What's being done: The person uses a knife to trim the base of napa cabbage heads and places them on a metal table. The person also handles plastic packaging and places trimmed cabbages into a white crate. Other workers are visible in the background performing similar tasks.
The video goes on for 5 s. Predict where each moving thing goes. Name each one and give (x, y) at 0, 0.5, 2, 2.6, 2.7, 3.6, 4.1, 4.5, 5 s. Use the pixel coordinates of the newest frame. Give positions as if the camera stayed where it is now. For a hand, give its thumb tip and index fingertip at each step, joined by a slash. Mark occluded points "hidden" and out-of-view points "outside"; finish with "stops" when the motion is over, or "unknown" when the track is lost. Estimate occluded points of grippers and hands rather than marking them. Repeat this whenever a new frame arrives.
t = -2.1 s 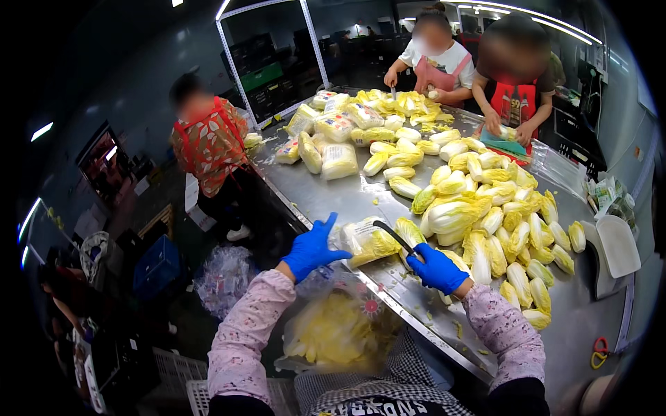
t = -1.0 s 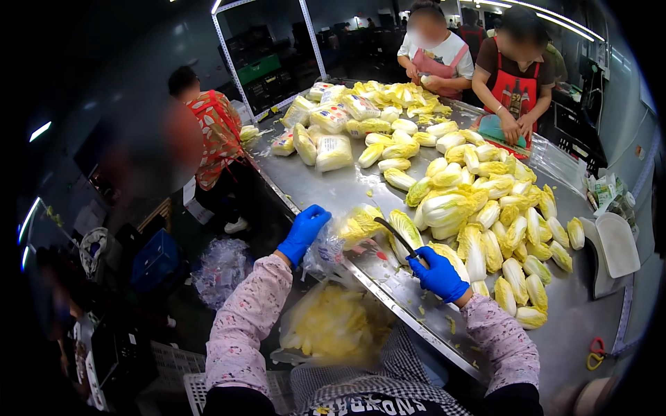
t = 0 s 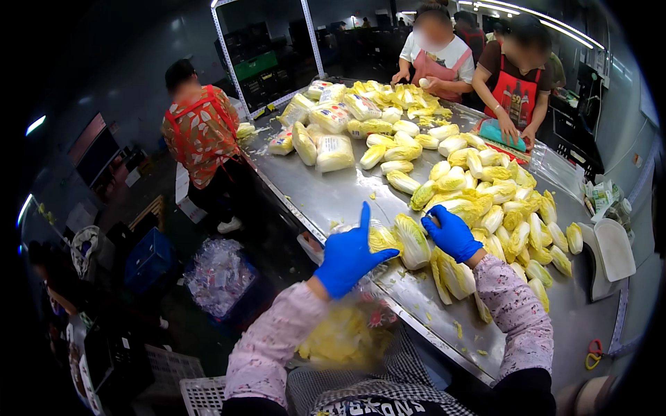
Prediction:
curved knife: (430, 217) (408, 218) (421, 237) (421, 230) (421, 227) (470, 172) (415, 127) (381, 128) (348, 131)
printed plastic cabbage bag: (373, 239) (359, 243) (384, 253) (395, 250) (394, 250) (369, 192) (252, 186) (243, 234) (264, 227)
left hand: (391, 251)/(365, 212) (348, 192)/(350, 200) (382, 217)/(375, 219) (394, 221)/(382, 223) (392, 221)/(381, 222) (350, 149)/(349, 154) (232, 198)/(230, 194) (222, 238)/(216, 225) (256, 213)/(259, 212)
right hand: (425, 221)/(431, 215) (425, 232)/(428, 227) (449, 245)/(453, 238) (453, 237)/(455, 233) (454, 232)/(456, 228) (477, 203)/(474, 205) (418, 154)/(424, 157) (343, 151)/(357, 158) (341, 139)/(351, 154)

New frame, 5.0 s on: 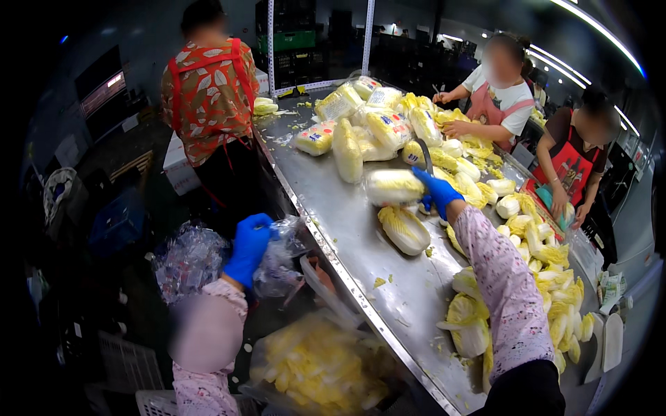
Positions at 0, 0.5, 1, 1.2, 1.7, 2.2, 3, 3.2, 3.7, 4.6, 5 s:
curved knife: (427, 159) (497, 243) (498, 301) (504, 309) (436, 233) (464, 275) (438, 343) (447, 308) (451, 347) (523, 339) (550, 304)
printed plastic cabbage bag: (394, 187) (443, 304) (447, 307) (414, 295) (436, 317) (426, 306) (415, 310) (405, 312) (396, 301) (460, 287) (453, 314)
left hand: (272, 232)/(276, 231) (396, 309)/(384, 272) (409, 320)/(391, 308) (388, 276)/(390, 284) (432, 317)/(445, 321) (398, 330)/(384, 301) (396, 303)/(382, 273) (387, 306)/(376, 276) (365, 295)/(344, 271) (474, 230)/(465, 210) (464, 257)/(456, 275)
right hand: (416, 167)/(418, 189) (490, 273)/(481, 303) (500, 332)/(506, 321) (509, 343)/(513, 328) (439, 251)/(449, 244) (456, 291)/(456, 283) (442, 361)/(444, 355) (452, 342)/(451, 335) (459, 377)/(454, 374) (512, 372)/(496, 375) (539, 333)/(521, 335)

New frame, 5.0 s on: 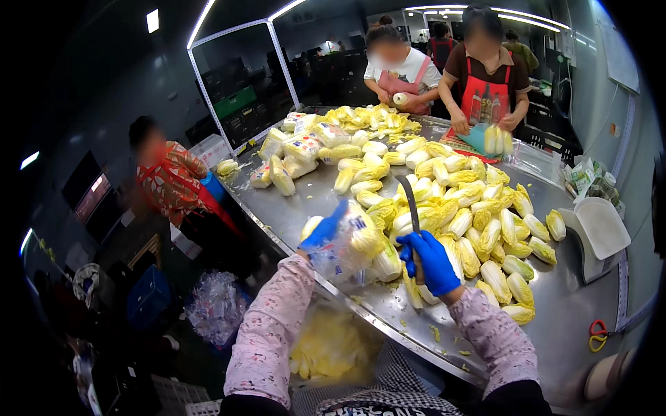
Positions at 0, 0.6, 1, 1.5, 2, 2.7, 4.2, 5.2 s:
curved knife: (412, 208) (422, 210) (459, 211) (451, 213) (454, 227) (337, 174) (324, 190) (322, 184)
printed plastic cabbage bag: (349, 244) (374, 244) (358, 203) (330, 202) (331, 175) (231, 243) hidden hidden
printed plastic cabbage bag: (281, 175) (281, 175) (281, 175) (281, 175) (281, 175) (281, 175) (303, 206) (310, 188)
left hand: (343, 206)/(354, 221) (383, 258)/(373, 230) (353, 168)/(359, 174) (309, 199)/(310, 196) (314, 164)/(319, 158) (211, 231)/(209, 222) (286, 207)/(302, 204) (300, 193)/(300, 185)
right hand: (414, 234)/(401, 241) (417, 238)/(414, 236) (449, 243)/(444, 242) (439, 249)/(434, 248) (445, 266)/(439, 263) (340, 199)/(345, 201) (317, 197)/(325, 206) (324, 201)/(335, 201)

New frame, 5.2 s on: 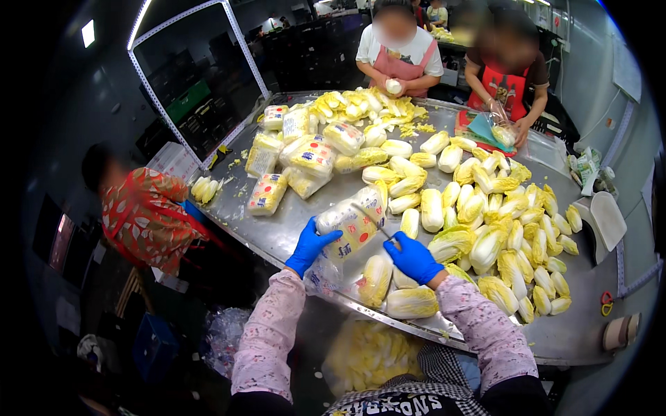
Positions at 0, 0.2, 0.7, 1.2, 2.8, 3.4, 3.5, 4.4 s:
curved knife: (374, 222) (357, 237) hidden hidden (430, 175) hidden hidden hidden
printed plastic cabbage bag: (350, 224) (354, 232) (354, 232) (359, 230) (387, 255) (441, 226) (441, 227) (415, 209)
left hand: (341, 234)/(331, 219) (344, 243)/(337, 232) (345, 239)/(339, 233) (344, 238)/(340, 235) (365, 242)/(372, 234) (376, 245)/(380, 246) (378, 244)/(383, 243) (424, 229)/(420, 218)
right hand: (385, 245)/(393, 240) (369, 255)/(375, 254) (379, 228)/(386, 226) (372, 251)/(379, 247) (426, 200)/(426, 209) (469, 176)/(471, 186) (464, 186)/(467, 193) (448, 109)/(450, 121)

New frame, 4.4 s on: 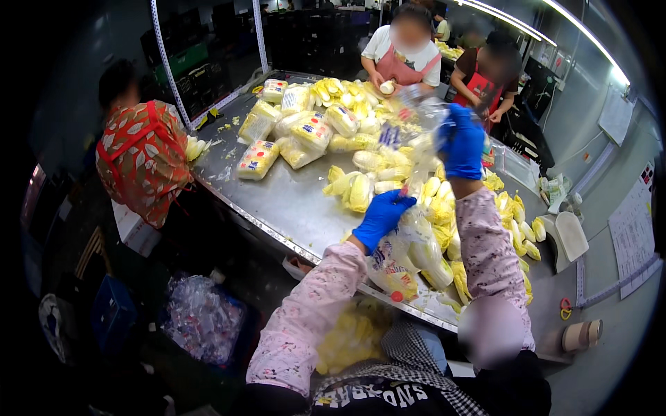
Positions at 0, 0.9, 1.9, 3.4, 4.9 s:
curved knife: hidden hidden hidden (325, 325) (346, 339)
printed plastic cabbage bag: (411, 182) (260, 246) (271, 287) (217, 357) (218, 340)
left hand: (414, 202)/(410, 195) (272, 247)/(264, 235) (263, 295)/(271, 287) (210, 365)/(200, 366) (210, 345)/(204, 341)
right hand: (456, 105)/(455, 114) (299, 252)/(301, 248) (390, 234)/(400, 222) (327, 343)/(330, 342) (349, 354)/(353, 356)

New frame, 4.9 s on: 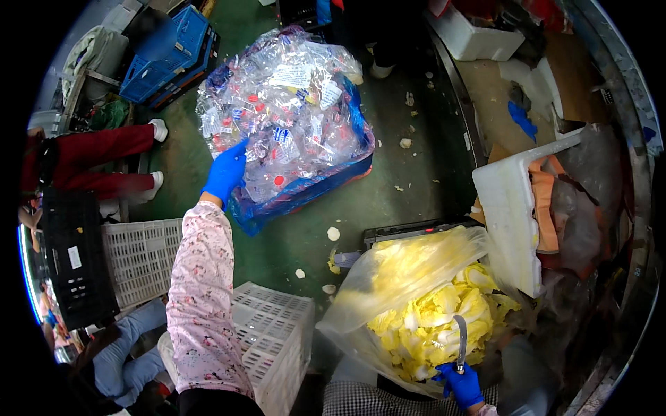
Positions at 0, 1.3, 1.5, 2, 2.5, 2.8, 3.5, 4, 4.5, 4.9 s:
curved knife: (462, 341) outside outside outside outside outside outside (489, 409) outside outside
right hand: (444, 369)/(441, 369) outside outside outside outside outside (462, 383)/(464, 376) outside/(470, 414) outside outside

